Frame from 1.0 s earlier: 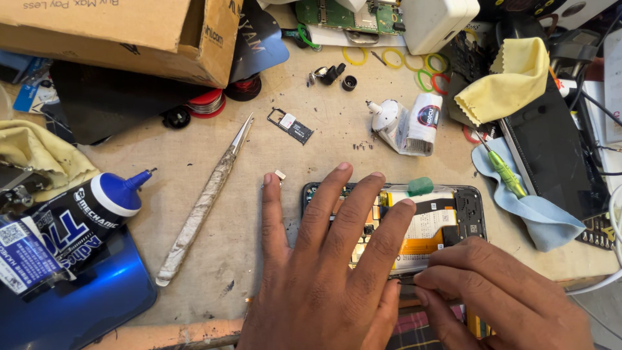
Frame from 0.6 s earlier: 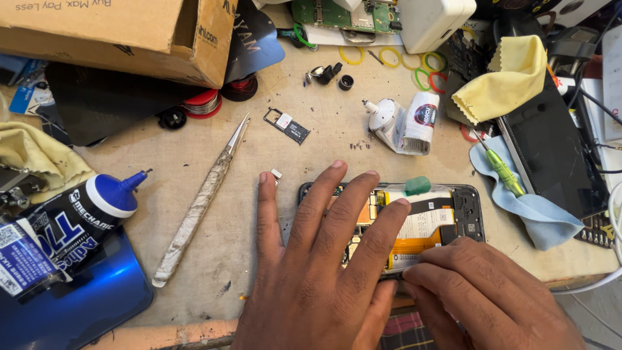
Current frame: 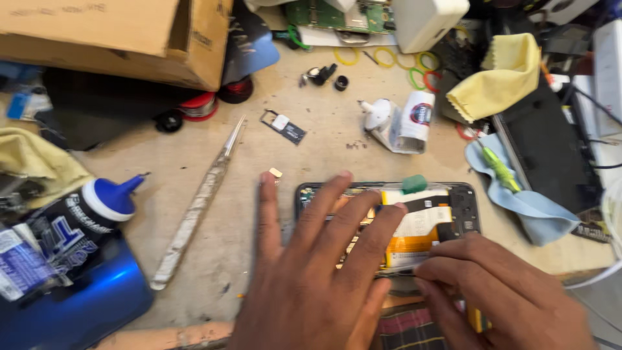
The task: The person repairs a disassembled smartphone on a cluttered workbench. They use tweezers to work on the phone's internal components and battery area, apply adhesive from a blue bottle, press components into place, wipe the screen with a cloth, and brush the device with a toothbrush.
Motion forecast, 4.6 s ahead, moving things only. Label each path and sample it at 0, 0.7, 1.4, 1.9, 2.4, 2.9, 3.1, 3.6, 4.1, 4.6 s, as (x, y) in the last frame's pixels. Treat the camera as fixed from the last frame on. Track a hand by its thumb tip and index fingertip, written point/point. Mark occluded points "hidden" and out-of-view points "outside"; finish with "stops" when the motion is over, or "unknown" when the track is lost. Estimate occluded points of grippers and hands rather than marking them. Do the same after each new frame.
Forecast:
left hand: (383, 291)/(388, 211) (392, 282)/(401, 218) (389, 278)/(401, 214) (388, 283)/(396, 214) (387, 283)/(396, 216) (372, 282)/(389, 210) (376, 284)/(389, 209) (376, 284)/(390, 209) (378, 281)/(390, 203) (375, 284)/(389, 194)
right hand: (421, 278)/(425, 262) (425, 288)/(430, 272) (424, 288)/(430, 270) (414, 295)/(416, 270) (409, 292)/(410, 268) (405, 290)/(408, 272) (405, 291)/(410, 273) (404, 289)/(408, 271) (406, 297)/(407, 272) (411, 293)/(412, 271)

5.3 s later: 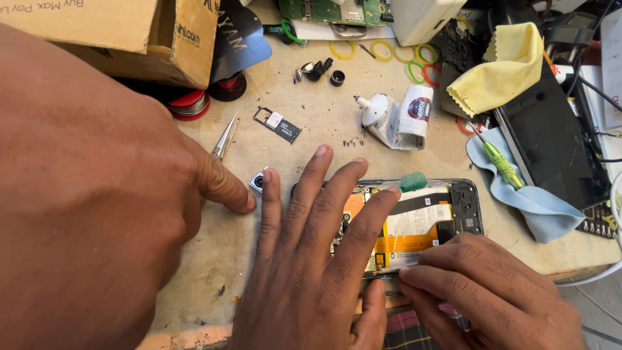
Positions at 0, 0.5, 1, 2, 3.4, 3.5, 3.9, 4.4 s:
small phone camera module: (260, 181) (273, 168) (281, 162) stops
left hand: (378, 291)/(388, 190) (384, 290)/(395, 195) (383, 285)/(392, 195) (382, 285)/(381, 191) (382, 285)/(380, 192) (380, 288)/(380, 194) (374, 281)/(377, 188) (371, 284)/(372, 179)
right hand: (404, 286)/(413, 264) (406, 284)/(414, 263) (407, 290)/(413, 264) (410, 300)/(405, 271) (414, 310)/(398, 273) (416, 311)/(398, 273) (422, 317)/(398, 273) (413, 307)/(408, 270)

